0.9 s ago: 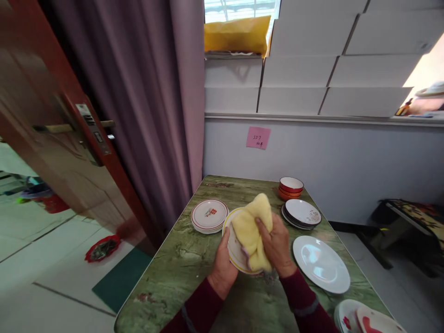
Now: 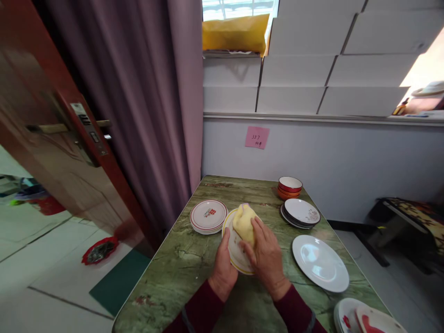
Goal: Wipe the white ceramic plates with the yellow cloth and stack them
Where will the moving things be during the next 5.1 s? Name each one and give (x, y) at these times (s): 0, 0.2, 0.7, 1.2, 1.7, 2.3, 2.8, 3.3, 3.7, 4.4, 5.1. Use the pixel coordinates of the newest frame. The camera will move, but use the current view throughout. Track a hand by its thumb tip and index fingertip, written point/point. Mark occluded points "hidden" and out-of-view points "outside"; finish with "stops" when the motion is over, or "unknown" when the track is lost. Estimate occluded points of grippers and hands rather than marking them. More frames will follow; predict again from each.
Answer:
yellow-rimmed floral plate: (243, 242) (244, 242) (243, 233) (242, 236) (242, 230) (243, 231) (238, 237) (241, 242) (248, 257) (242, 268) (238, 240)
yellow cloth: (245, 225) (246, 225) (242, 241) (242, 226) (236, 230) (231, 245) (236, 229) (254, 232) (245, 225) (249, 239) (237, 232)
left hand: (232, 229)/(241, 221) (232, 228)/(240, 220) (230, 225)/(242, 221) (230, 222)/(243, 216) (224, 220)/(239, 218) (227, 224)/(238, 221) (219, 221)/(234, 214) (226, 225)/(237, 217) (227, 227)/(235, 217) (231, 234)/(240, 228) (215, 224)/(235, 218)
right hand: (243, 240)/(251, 220) (244, 240)/(250, 221) (243, 249)/(246, 236) (237, 231)/(248, 213) (238, 245)/(254, 217) (235, 250)/(238, 231) (248, 236)/(251, 212) (255, 208)/(254, 209) (248, 191)/(246, 191) (251, 213)/(247, 209) (228, 233)/(236, 230)

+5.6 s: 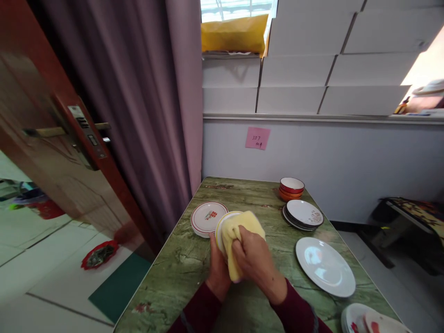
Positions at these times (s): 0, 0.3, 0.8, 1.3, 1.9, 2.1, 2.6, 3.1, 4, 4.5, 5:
yellow-rimmed floral plate: (234, 240) (235, 244) (241, 239) (241, 235) (240, 232) (255, 234) (240, 223) (252, 224) (261, 252) (240, 225) (243, 233)
yellow cloth: (241, 238) (244, 244) (243, 231) (253, 229) (257, 228) (242, 240) (281, 237) (273, 248) (242, 221) (258, 241) (253, 212)
left hand: (218, 232)/(236, 224) (216, 234)/(231, 225) (220, 229)/(236, 220) (219, 225)/(236, 216) (218, 223)/(234, 216) (229, 223)/(249, 220) (231, 225)/(228, 216) (238, 228)/(232, 221) (236, 228)/(247, 220) (216, 217)/(228, 207) (225, 223)/(235, 215)
right hand: (238, 241)/(235, 242) (253, 224)/(251, 217) (246, 242)/(250, 223) (260, 244)/(253, 225) (261, 244)/(252, 227) (249, 252)/(240, 234) (282, 221)/(272, 223) (265, 232)/(263, 224) (247, 232)/(243, 216) (262, 254)/(262, 237) (255, 221)/(256, 209)

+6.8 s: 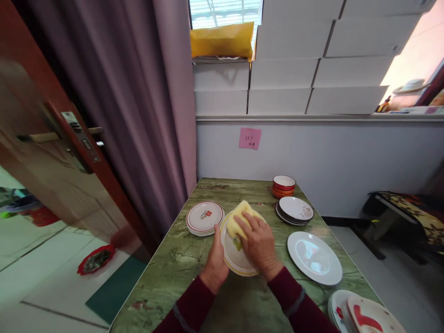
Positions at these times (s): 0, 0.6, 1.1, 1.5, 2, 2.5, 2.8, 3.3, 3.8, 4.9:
yellow-rimmed floral plate: (243, 243) (249, 244) (233, 225) (238, 219) (246, 238) (240, 213) (243, 222) (251, 238) (245, 235) (229, 225)
yellow cloth: (240, 221) (231, 226) (268, 233) (260, 231) (260, 211) (262, 226) (268, 222) (236, 219) (231, 232) (241, 229)
left hand: (221, 225)/(237, 219) (223, 225)/(240, 221) (208, 215)/(220, 207) (225, 225)/(231, 216) (235, 219)/(239, 216) (224, 212)/(232, 208) unknown
right hand: (241, 234)/(235, 218) (235, 240)/(230, 224) (272, 220)/(259, 226) (248, 227)/(250, 222) (257, 227)/(256, 222) (248, 224)/(250, 223) (262, 230)/(274, 216) (241, 235)/(238, 217) (229, 247)/(229, 223) (242, 240)/(241, 224)

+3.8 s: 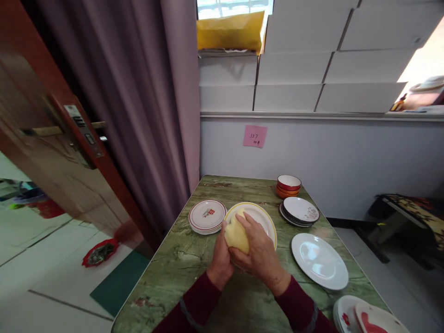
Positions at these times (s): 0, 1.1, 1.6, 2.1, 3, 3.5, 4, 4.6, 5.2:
yellow-rimmed floral plate: (250, 236) (233, 225) (235, 228) (236, 221) (245, 223) (250, 239) (245, 217) (248, 241) (233, 213)
yellow cloth: (236, 232) (246, 229) (253, 235) (261, 241) (261, 244) (270, 219) (272, 225) (270, 218) (276, 230)
left hand: (230, 223)/(240, 221) (208, 217)/(224, 211) (220, 218)/(220, 213) (224, 220)/(223, 213) (236, 225)/(234, 217) (244, 224)/(247, 222) unknown
right hand: (234, 248)/(234, 223) (247, 240)/(246, 224) unknown

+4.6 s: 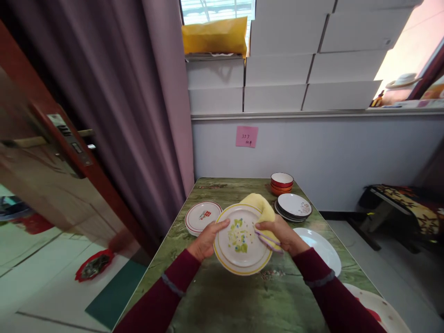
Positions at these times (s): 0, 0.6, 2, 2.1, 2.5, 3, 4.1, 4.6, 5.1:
yellow-rimmed floral plate: (243, 240) (228, 214) (232, 221) (239, 223) (237, 236) (241, 216) (237, 221) (216, 218) (247, 235)
yellow cloth: (264, 216) (270, 227) (247, 225) (235, 231) (256, 217) (260, 227) (257, 229) (268, 219) (234, 218)
left hand: (229, 220)/(237, 217) (213, 213)/(218, 205) (207, 216)/(224, 207) (213, 215)/(229, 209) (224, 222)/(230, 215) (229, 225)/(234, 217) (222, 215)/(227, 209) (201, 216)/(203, 209) (220, 223)/(233, 217)
right hand: (258, 226)/(254, 216) (267, 226)/(278, 214) (245, 234)/(242, 218) (236, 243)/(230, 227) (251, 216)/(252, 203) (253, 226)/(253, 223) (250, 227)/(252, 225) (276, 228)/(273, 211) (235, 234)/(226, 220)

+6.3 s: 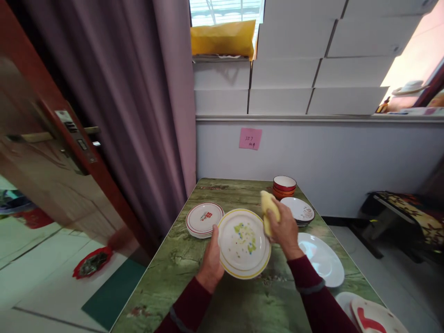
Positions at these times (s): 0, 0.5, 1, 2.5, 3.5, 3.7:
yellow-rimmed floral plate: (230, 226) (228, 224) (243, 233) (246, 230) (233, 229) (241, 232)
yellow cloth: (269, 210) (273, 228) (264, 227) (264, 216) (282, 208) (243, 225)
right hand: (270, 210)/(273, 198) (281, 221)/(274, 220) (278, 223)/(270, 218) (264, 223)/(259, 214) (277, 220)/(289, 204) (243, 236)/(247, 217)

